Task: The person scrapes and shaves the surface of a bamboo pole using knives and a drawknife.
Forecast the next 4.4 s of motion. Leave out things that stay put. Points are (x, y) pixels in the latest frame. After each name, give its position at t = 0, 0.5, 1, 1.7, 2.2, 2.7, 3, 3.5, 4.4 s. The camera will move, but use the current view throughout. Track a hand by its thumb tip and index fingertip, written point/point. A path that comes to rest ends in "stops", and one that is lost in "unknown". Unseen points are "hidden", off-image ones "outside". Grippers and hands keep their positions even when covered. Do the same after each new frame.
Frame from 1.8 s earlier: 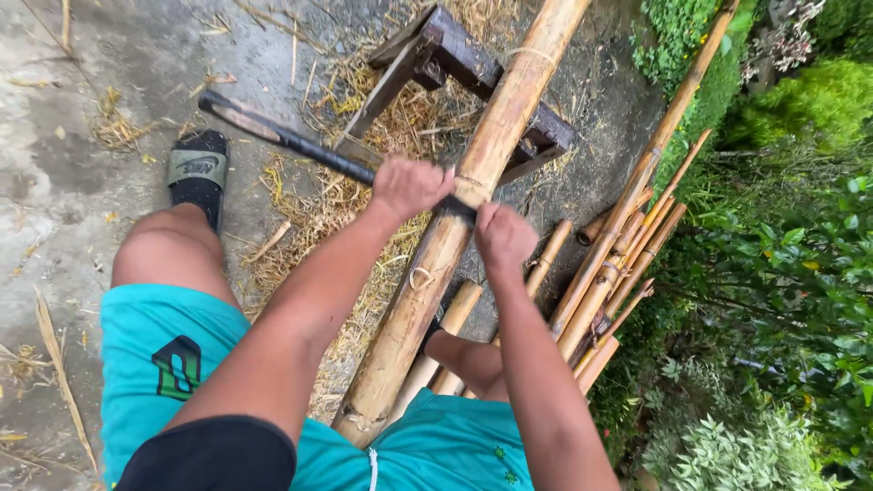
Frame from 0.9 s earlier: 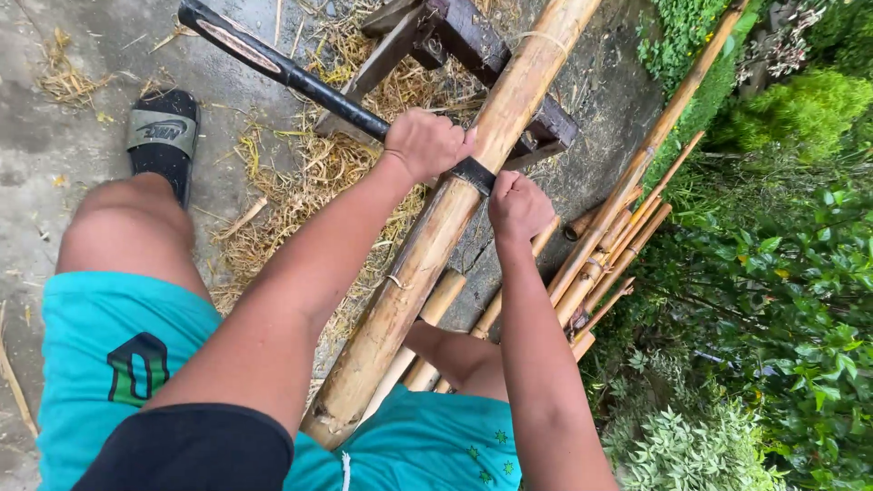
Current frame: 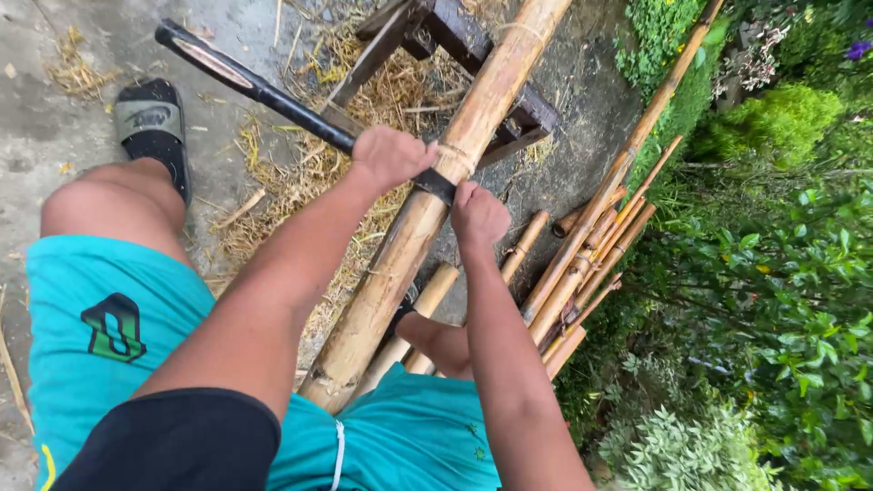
long black-handled knife: (325, 130) (290, 183) (274, 221) (272, 203) (264, 222) (261, 235) (270, 181) (288, 181) (262, 222)
left hand: (410, 156)/(420, 149) (400, 201)/(373, 213) (383, 248)/(358, 250) (394, 249)/(362, 255) (384, 265)/(353, 267) (375, 283)/(341, 285) (393, 225)/(363, 234) (395, 226)/(377, 230) (380, 276)/(346, 282)
right hand: (472, 183)/(468, 204) (440, 232)/(440, 251) (420, 280)/(420, 300) (428, 282)/(424, 300) (417, 292)/(413, 309) (405, 312)/(401, 326) (432, 245)/(430, 261) (438, 256)/(433, 273) (413, 303)/(413, 316)

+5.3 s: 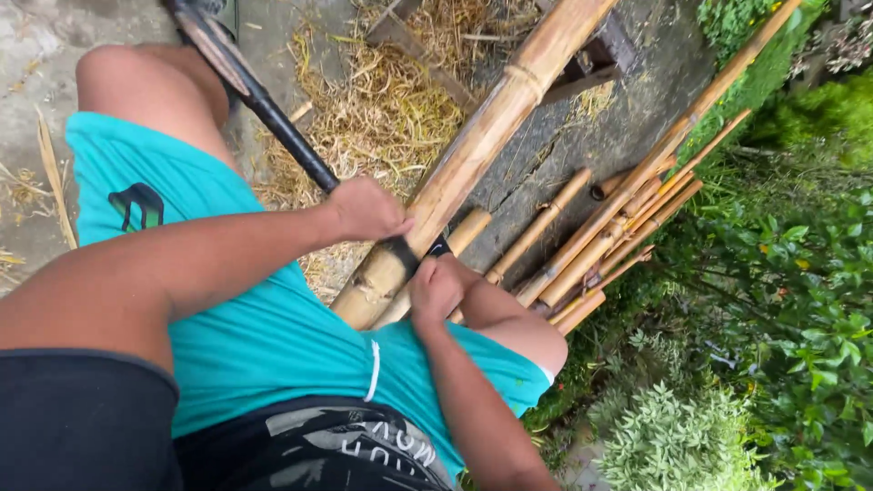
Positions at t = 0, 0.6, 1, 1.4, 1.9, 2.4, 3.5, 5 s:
long black-handled knife: (306, 154) (305, 172) (314, 161) (312, 158) (307, 164) (322, 127) outside outside
left hand: (411, 227)/(379, 226) (410, 233)/(379, 227) (413, 241)/(381, 235) (410, 234)/(378, 229) (407, 233)/(373, 231) (412, 208)/(381, 206) (410, 9)/(401, 2) outside
right hand: (429, 262)/(426, 274) (430, 266)/(423, 277) (430, 270)/(423, 282) (429, 267)/(426, 275) (424, 266)/(417, 277) (429, 248)/(424, 263) (576, 29)/(566, 60) (592, 20)/(574, 60)

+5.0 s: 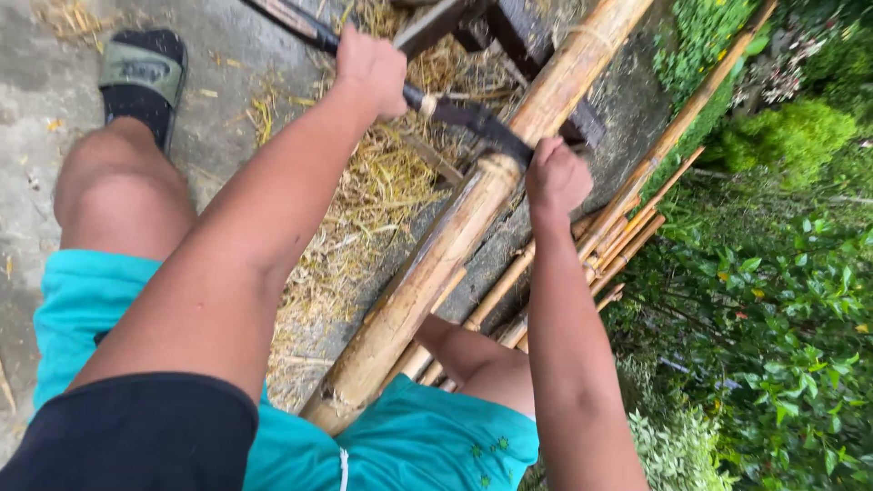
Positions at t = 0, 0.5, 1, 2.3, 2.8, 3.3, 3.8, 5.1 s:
long black-handled knife: (406, 94) (402, 103) (402, 106) (398, 102) (391, 123) (387, 123) (389, 146) (358, 163)
left hand: (385, 99)/(376, 90) (379, 104)/(370, 98) (376, 103)/(369, 98) (380, 118)/(368, 106) (366, 125)/(362, 122) (365, 138)/(358, 131) (367, 146)/(355, 139) (340, 175)/(331, 167)
right hand: (558, 138)/(541, 172) (550, 169)/(534, 200) (542, 175)/(525, 204) (544, 158)/(533, 191) (535, 167)/(530, 194) (527, 157)/(525, 186) (525, 155)/(525, 188) (499, 194)/(497, 223)

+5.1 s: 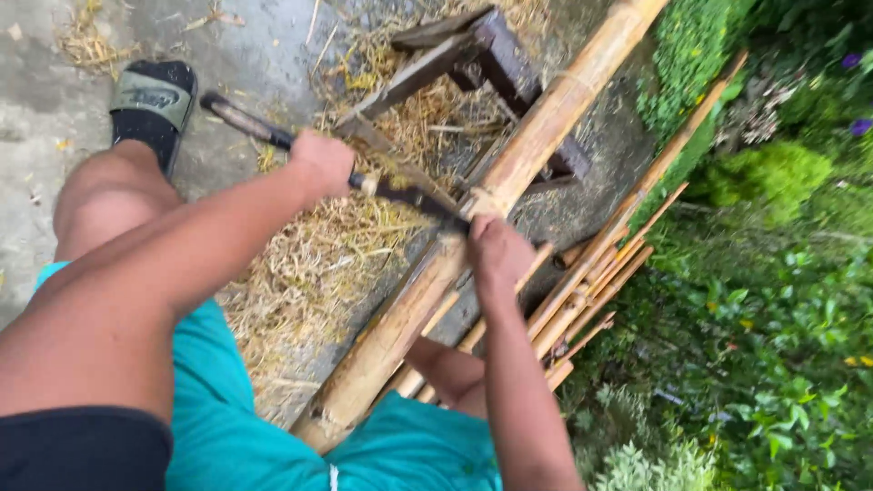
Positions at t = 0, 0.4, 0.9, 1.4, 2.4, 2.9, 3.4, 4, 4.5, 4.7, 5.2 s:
long black-handled knife: (355, 179) (357, 179) (346, 179) (345, 189) (381, 140) (375, 138) (361, 162) (323, 207) (292, 253) (314, 223) (293, 253)
left hand: (336, 190)/(328, 181) (338, 188)/(332, 179) (333, 187)/(323, 180) (329, 195)/(323, 186) (364, 147)/(359, 141) (360, 148)/(353, 143) (347, 171)/(343, 168) (303, 216)/(298, 214) (271, 253)/(267, 252) (297, 230)/(293, 232) (273, 252)/(269, 256)
right hand: (488, 214)/(486, 242) (496, 225)/(493, 251) (487, 230)/(478, 255) (490, 232)/(480, 262) (523, 190)/(514, 217) (521, 190)/(511, 215) (508, 199)/(501, 225) (464, 262)/(460, 280) (434, 309)/(432, 326) (464, 271)/(460, 294) (430, 314)/(433, 321)

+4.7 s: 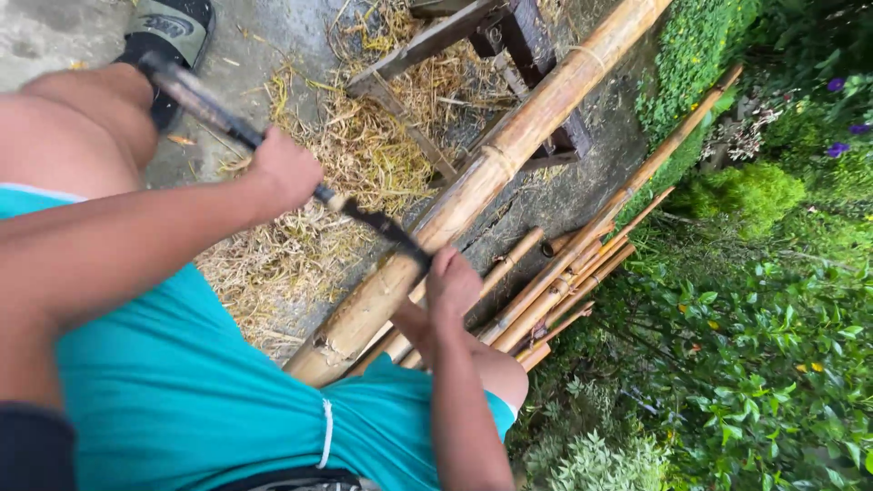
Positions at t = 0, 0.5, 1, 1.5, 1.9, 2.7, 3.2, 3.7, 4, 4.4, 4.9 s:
long black-handled knife: (311, 185) (287, 214) (288, 217) (277, 220) (300, 209) (312, 191) (301, 198) (290, 217) (281, 218) (272, 228) (278, 210)
left hand: (293, 191)/(289, 192) (268, 209)/(264, 213) (271, 208)/(267, 211) (253, 215)/(251, 211) (291, 226)/(281, 211) (305, 212)/(295, 206) (286, 218)/(282, 211) (270, 216)/(266, 209) (266, 218)/(263, 212) (257, 230)/(254, 221) (266, 225)/(259, 210)
right hand: (452, 245)/(446, 268) (416, 285)/(419, 293) (414, 287)/(415, 298) (406, 291)/(403, 306) (438, 261)/(435, 277) (455, 245)/(450, 263) (429, 271)/(428, 288) (402, 299)/(399, 314) (397, 295)/(393, 307) (388, 311)/(384, 326) (405, 288)/(401, 303)

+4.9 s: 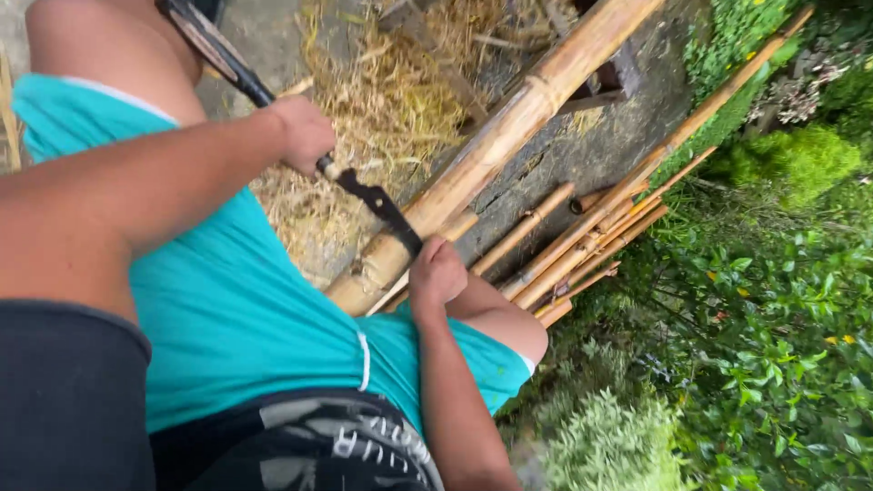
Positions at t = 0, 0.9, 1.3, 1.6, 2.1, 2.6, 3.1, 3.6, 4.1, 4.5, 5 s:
long black-handled knife: (314, 154) (309, 168) (310, 166) (313, 165) (337, 147) (419, 61) (402, 67) (372, 102) (427, 72) (357, 112) (396, 66)
left hand: (302, 168)/(295, 153) (290, 178)/(296, 169) (288, 169)/(297, 163) (291, 171)/(299, 166) (319, 156)/(321, 149) (427, 88)/(412, 69) (400, 87)/(394, 78) (358, 120)/(352, 113) (419, 87)/(417, 84) (341, 129)/(342, 121) (387, 88)/(383, 81)
right hand: (435, 239)/(430, 255) (420, 255)/(410, 276) (416, 256)/(407, 273) (411, 257)/(401, 277) (439, 224)/(437, 250) (552, 88)/(546, 122) (531, 114)/(521, 148) (489, 165)/(481, 194) (555, 107)/(549, 136) (472, 178)/(464, 205) (528, 121)/(517, 154)

